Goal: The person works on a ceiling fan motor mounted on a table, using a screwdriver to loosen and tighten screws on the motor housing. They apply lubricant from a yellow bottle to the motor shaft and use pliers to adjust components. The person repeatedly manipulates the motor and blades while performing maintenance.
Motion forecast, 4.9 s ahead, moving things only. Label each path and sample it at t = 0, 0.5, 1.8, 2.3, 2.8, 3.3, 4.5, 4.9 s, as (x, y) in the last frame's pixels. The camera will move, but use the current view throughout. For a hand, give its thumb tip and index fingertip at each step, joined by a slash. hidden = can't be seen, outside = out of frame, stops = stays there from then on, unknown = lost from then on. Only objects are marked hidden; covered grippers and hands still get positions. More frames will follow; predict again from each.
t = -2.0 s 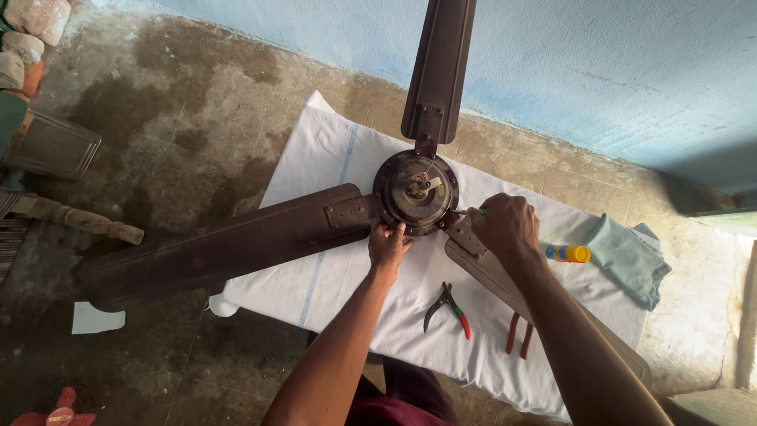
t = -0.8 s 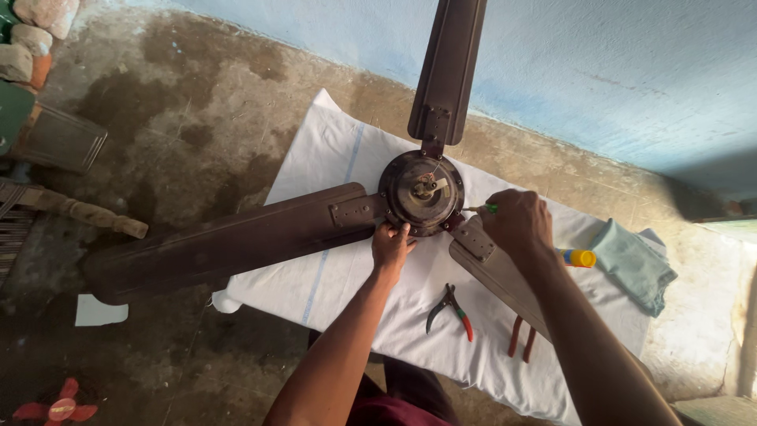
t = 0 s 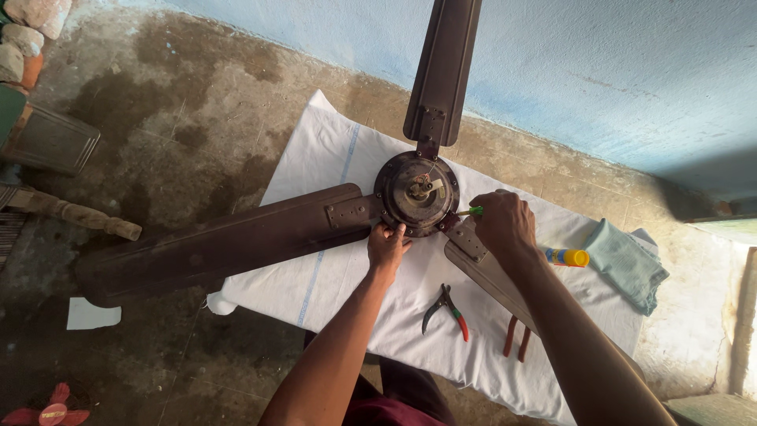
green-handled screwdriver: (477, 211) (477, 211) (467, 214) (458, 215) stops
right hand: (475, 216)/(472, 207) (476, 214)/(471, 204) (469, 216)/(468, 214) (469, 221)/(469, 222) (468, 229)/(468, 229) (474, 237)/(473, 233) (470, 223)/(458, 219) (461, 220)/(472, 222)

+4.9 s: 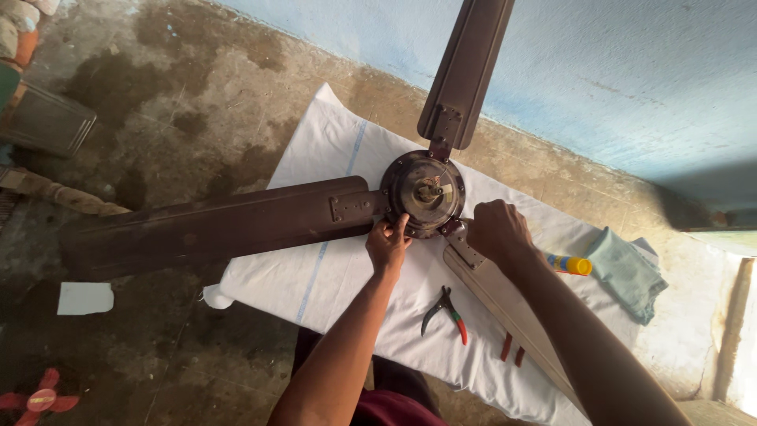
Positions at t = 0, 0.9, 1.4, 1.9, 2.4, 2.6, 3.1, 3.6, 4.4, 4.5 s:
green-handled screwdriver: (471, 221) (476, 222) (473, 216) (479, 220) (487, 218) (488, 217) (484, 219) (482, 216) stops
left hand: (407, 215)/(406, 224) (408, 216)/(404, 226) (406, 215)/(403, 227) (406, 214)/(403, 224) (406, 213)/(402, 227) (408, 212)/(401, 224) (434, 226)/(401, 188) (429, 229)/(400, 183) stops
right hand: (472, 223)/(483, 225) (470, 227)/(490, 216) (474, 216)/(477, 214) (478, 218)/(491, 220) (485, 219)/(483, 214) (484, 219)/(483, 212) (478, 215)/(490, 220) (479, 215)/(481, 212) stops

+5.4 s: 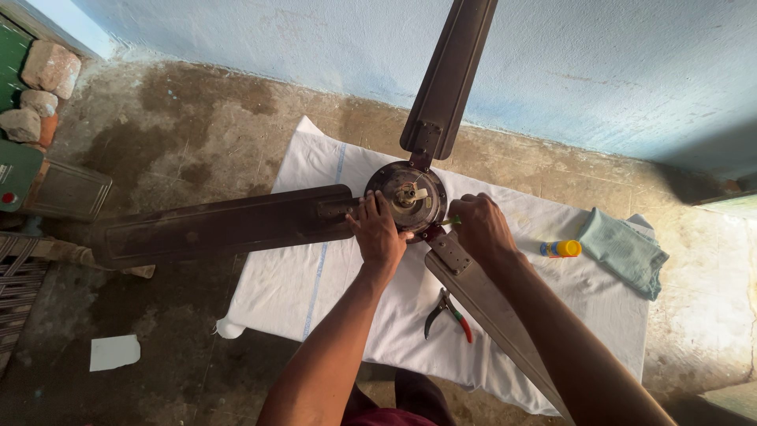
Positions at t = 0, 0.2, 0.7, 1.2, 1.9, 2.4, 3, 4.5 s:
right hand: (457, 220)/(452, 218) (454, 222)/(453, 218) (456, 223)/(447, 211) (454, 222)/(438, 223) (457, 220)/(445, 215) (446, 224)/(458, 223) (446, 226)/(462, 230) (453, 223)/(453, 225)

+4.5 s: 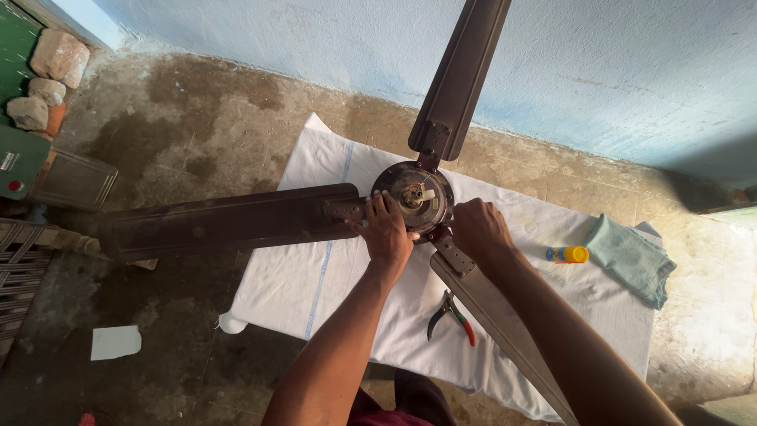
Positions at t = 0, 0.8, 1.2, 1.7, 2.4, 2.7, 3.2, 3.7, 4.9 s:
right hand: (460, 224)/(460, 226) (454, 225)/(468, 223) (465, 218)/(453, 216) (458, 228)/(460, 227) (459, 219)/(446, 221) (449, 224)/(465, 220) (450, 223)/(468, 223) (447, 231)/(461, 212) (456, 225)/(471, 226)

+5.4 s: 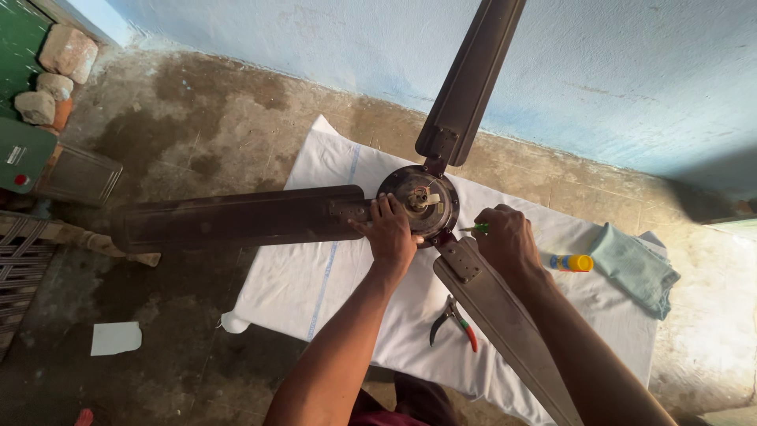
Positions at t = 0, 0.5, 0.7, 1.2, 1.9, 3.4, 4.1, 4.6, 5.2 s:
green-handled screwdriver: (480, 228) (476, 225) (478, 225) (461, 228) (461, 231) (469, 239) (480, 243) (514, 238) (580, 243)
right hand: (477, 230)/(478, 225) (466, 226)/(475, 225) (467, 225)/(477, 226) (461, 223)/(463, 226) (458, 230)/(473, 233) (464, 240)/(470, 236) (472, 240)/(476, 234) (497, 241)/(516, 244) (568, 262)/(583, 264)

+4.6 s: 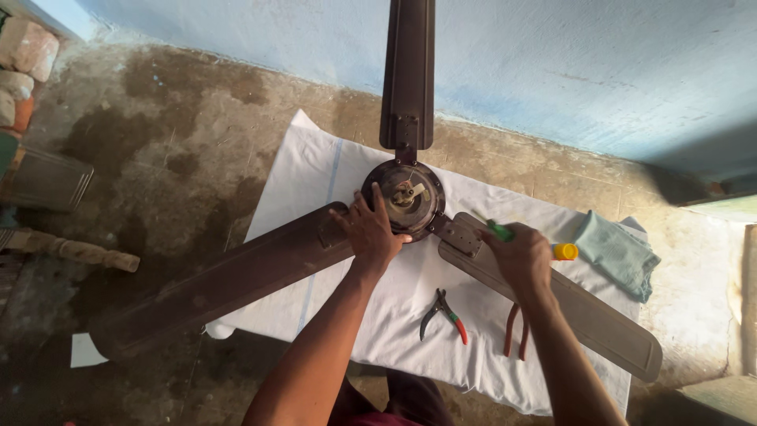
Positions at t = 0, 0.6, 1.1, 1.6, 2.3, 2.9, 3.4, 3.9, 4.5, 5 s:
green-handled screwdriver: (497, 228) (563, 229) (628, 251) (728, 320) (636, 327) (508, 263) (457, 225) (457, 219) (446, 217) (447, 221)
yellow and blue lubricant bottle: (563, 252) (558, 249) (618, 270) (675, 322) (613, 339) (609, 349) (609, 349) (609, 349) (609, 349) hidden
right hand: (480, 233)/(499, 234) (553, 249)/(568, 250) (608, 267)/(627, 271) (675, 322)/(693, 350) (607, 334)/(629, 350) (500, 257)/(510, 265) (458, 218)/(480, 230) (457, 210)/(478, 217) (447, 216)/(455, 214) (455, 224)/(459, 219)

